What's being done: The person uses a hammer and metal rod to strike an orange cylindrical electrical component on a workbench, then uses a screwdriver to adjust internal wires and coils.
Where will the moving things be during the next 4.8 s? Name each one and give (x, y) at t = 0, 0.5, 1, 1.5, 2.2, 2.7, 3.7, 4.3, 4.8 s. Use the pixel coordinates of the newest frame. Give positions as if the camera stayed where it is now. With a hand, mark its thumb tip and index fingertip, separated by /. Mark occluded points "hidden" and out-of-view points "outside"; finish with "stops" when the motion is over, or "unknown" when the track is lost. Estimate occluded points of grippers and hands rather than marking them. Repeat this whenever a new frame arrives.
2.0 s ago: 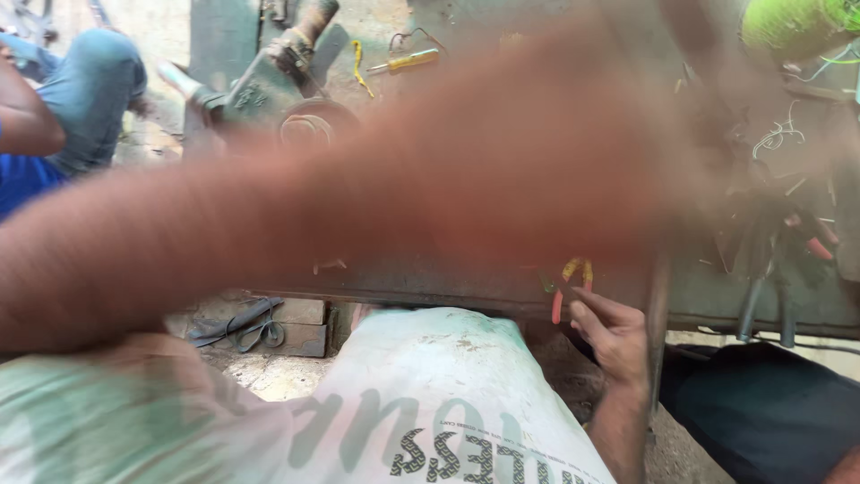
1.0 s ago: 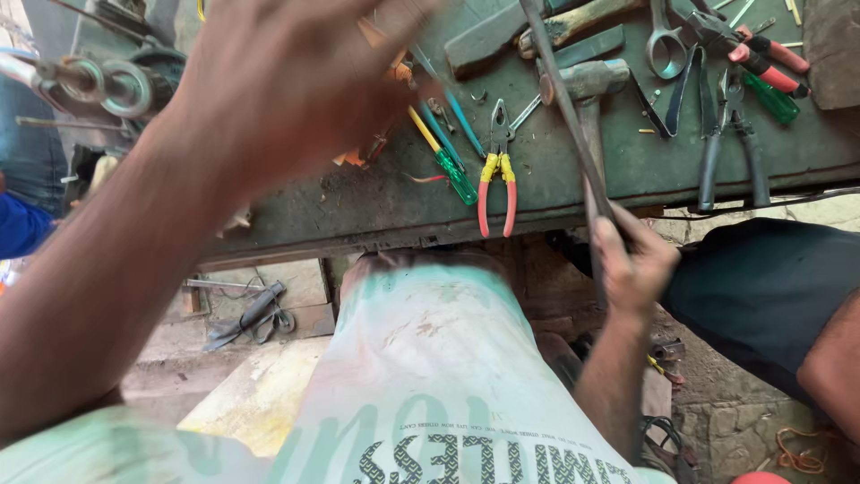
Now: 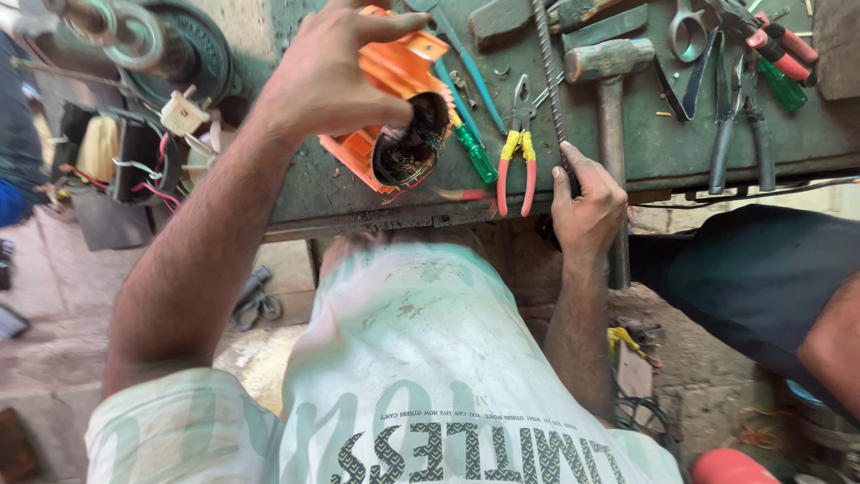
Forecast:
orange finned motor housing: (390, 114) (442, 134) (437, 130) (436, 140) (442, 142) (449, 142) (442, 145) (415, 152) (409, 153)
ribbed steel rod: (551, 81) (512, 107) stops
left hand: (405, 114)/(429, 22) (455, 129)/(448, 102) (464, 124)/(454, 105) (459, 125)/(450, 105) (463, 122)/(449, 98) (449, 125)/(456, 87) (426, 143)/(432, 106) (398, 149)/(399, 104) (393, 153)/(395, 104)
right hand: (558, 172)/(568, 143) (485, 185)/(487, 146) (429, 143)/(490, 81) (433, 137)/(458, 93) (468, 186)/(451, 131) (459, 188)/(442, 130) (444, 217)/(424, 160) (428, 223)/(409, 168) (423, 228)/(404, 166)

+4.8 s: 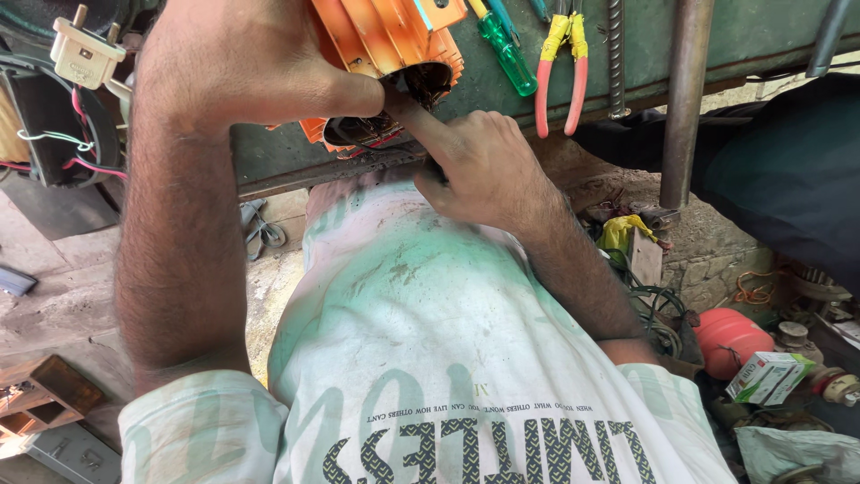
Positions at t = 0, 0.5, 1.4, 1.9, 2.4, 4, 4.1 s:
orange finned motor housing: (390, 60) (400, 53) (395, 144) (372, 55) (318, 52) outside outside
long yellow screwdriver with green handle: (492, 27) (492, 27) (492, 27) (492, 27) (454, 68) (364, 220) (361, 223)
left hand: (381, 91)/(371, 13) (419, 91)/outside (428, 132)/(389, 77) (291, 0)/outside (237, 8)/outside outside outside
right hand: (427, 174)/(393, 97) (424, 183)/(390, 99) (526, 220)/(548, 179) (514, 148)/(539, 113) (495, 133)/(500, 105) (432, 260)/(446, 233) (433, 265)/(448, 237)

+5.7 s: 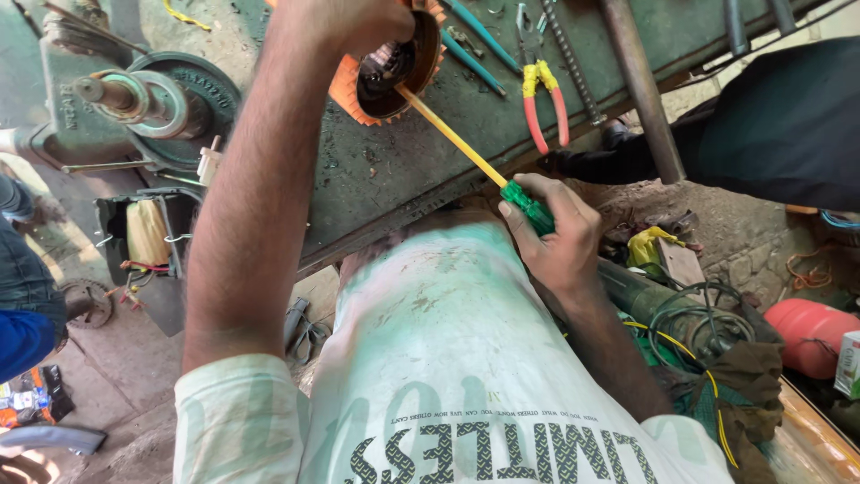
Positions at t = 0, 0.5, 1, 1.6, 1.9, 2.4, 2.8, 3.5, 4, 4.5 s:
orange finned motor housing: (384, 60) (368, 65) (371, 83) (379, 72) (384, 66) (398, 50) (392, 42) (397, 45) (419, 46) (449, 48)
ribbed steel rod: (568, 54) (568, 54) (568, 54) (568, 54) (568, 54) (568, 54) (568, 54) (582, 2) outside outside
long yellow screwdriver with green handle: (473, 155) (474, 151) (487, 162) (590, 128) (522, 54) (497, 20) stops
left hand: (401, 27)/(394, 11) (375, 41)/(363, 17) (369, 59)/(357, 32) (377, 62)/(360, 15) (400, 60)/(375, 17) (402, 42)/outside (413, 42)/outside (463, 125)/outside (442, 156)/outside (477, 117)/outside
right hand: (504, 204)/(521, 179) (512, 202)/(513, 163) (533, 211)/(536, 177) (664, 176)/(666, 152) (544, 88)/(556, 56) (386, 96)/(394, 85) (385, 83)/(391, 77) (596, 38)/(592, 46) (600, 23)/outside outside/(614, 10)

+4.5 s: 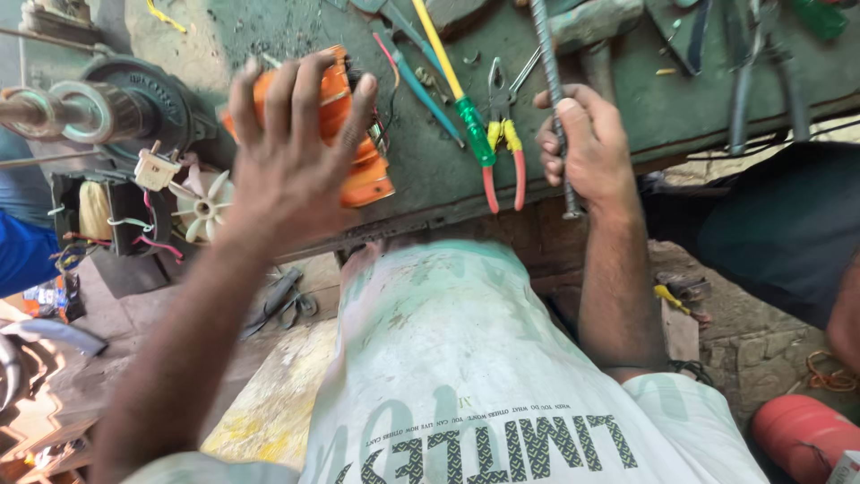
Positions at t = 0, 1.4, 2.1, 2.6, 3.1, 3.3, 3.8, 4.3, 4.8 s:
orange finned motor housing: (320, 132) (295, 126) (220, 107) (228, 92) (286, 117) (314, 132) (285, 89) (297, 78) (300, 75)
ribbed steel rod: (552, 81) (441, 245) (431, 222) (423, 222) (421, 212) (424, 208) (411, 202) (431, 212) (433, 202)
metal-handled hammer: (599, 70) (599, 70) (599, 70) (599, 70) (599, 70) (599, 70) (599, 70) (558, 113) (577, 289)
left hand: (363, 192)/(368, 74) (299, 77)/(294, 63) (204, 46)/(207, 43) (206, 52)/(207, 44) (279, 79)/(281, 47) (319, 141)/(331, 119) (382, 191)/(391, 168) (383, 181)/(382, 167) (384, 177)/(385, 160)
right hand: (564, 102)/(543, 105) (469, 278)/(477, 262) (454, 241)/(451, 220) (432, 233)/(432, 213) (434, 224)/(429, 210) (437, 222)/(430, 208) (431, 226)/(421, 200) (520, 147)/(578, 129) (492, 289)/(504, 293)

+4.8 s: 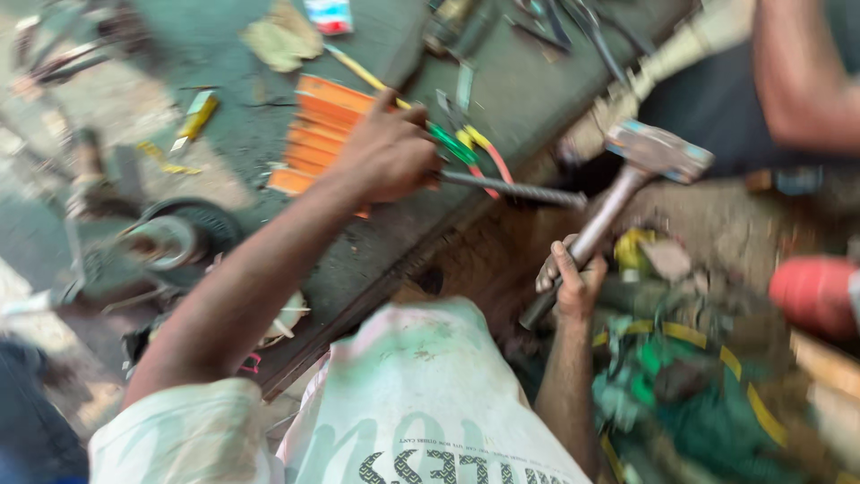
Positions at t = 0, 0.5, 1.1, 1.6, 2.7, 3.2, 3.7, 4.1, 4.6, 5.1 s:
orange finned motor housing: (336, 141) (322, 150) (305, 147) (287, 139) (313, 164) (394, 184) (407, 173) (398, 176) (394, 174) (381, 164)
ribbed steel rod: (484, 184) (472, 194) (460, 190) (444, 180) (444, 180) (511, 213) (541, 235) (527, 237) (512, 239) (514, 233)
metal-handled hammer: (618, 202) (714, 342) (735, 359) (591, 277) (582, 169) (670, 225) (680, 251) (673, 258) (681, 393) (580, 354)
left hand: (431, 190)/(425, 178) (419, 198)/(419, 180) (404, 191)/(405, 175) (391, 172)/(384, 169) (374, 131)/(345, 91) (436, 169)/(407, 137) (493, 226)/(493, 198) (473, 237)/(477, 215) (463, 230)/(464, 213) (462, 219)/(458, 209)
right hand: (556, 238)/(566, 237) (654, 329)/(677, 330) (685, 345)/(703, 345) (553, 306)/(569, 295) (533, 195)/(549, 187) (612, 240)/(633, 233) (625, 259)/(642, 256) (618, 267)/(633, 262) (651, 389)/(657, 391) (556, 388)/(570, 374)

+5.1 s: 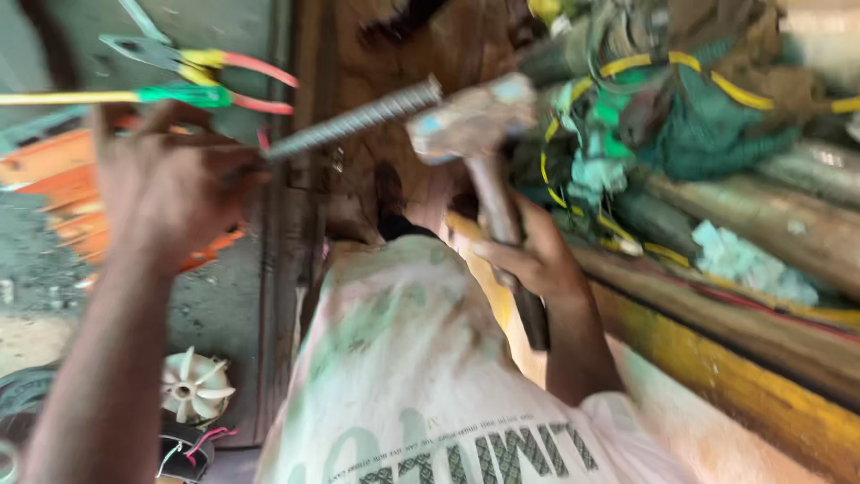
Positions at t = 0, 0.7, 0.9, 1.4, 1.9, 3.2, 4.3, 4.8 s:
orange finned motor housing: (101, 195) (68, 207) (63, 220) (54, 232) (107, 153) (62, 181) (14, 226) (17, 215)
ribbed steel rod: (336, 128) (306, 138) (311, 144) (306, 169) (315, 109) (292, 110) (255, 135) (255, 121)
metal-handled hammer: (494, 195) (502, 193) (639, 163) (476, 177) (434, 52) (414, 59) (495, 172) (539, 163)
left hand: (266, 164)/(253, 156) (236, 175)/(236, 168) (236, 172)/(227, 170) (212, 193)/(220, 181) (229, 127)/(238, 137) (240, 149)/(198, 124) (187, 163)/(182, 153) (172, 160)/(167, 148)
right hand: (489, 246)/(496, 221) (490, 250)/(496, 225) (604, 205)/(615, 184) (474, 240)/(478, 219) (412, 83)/(425, 62) (385, 90)/(389, 63) (481, 221)/(482, 188) (576, 123)/(526, 139)

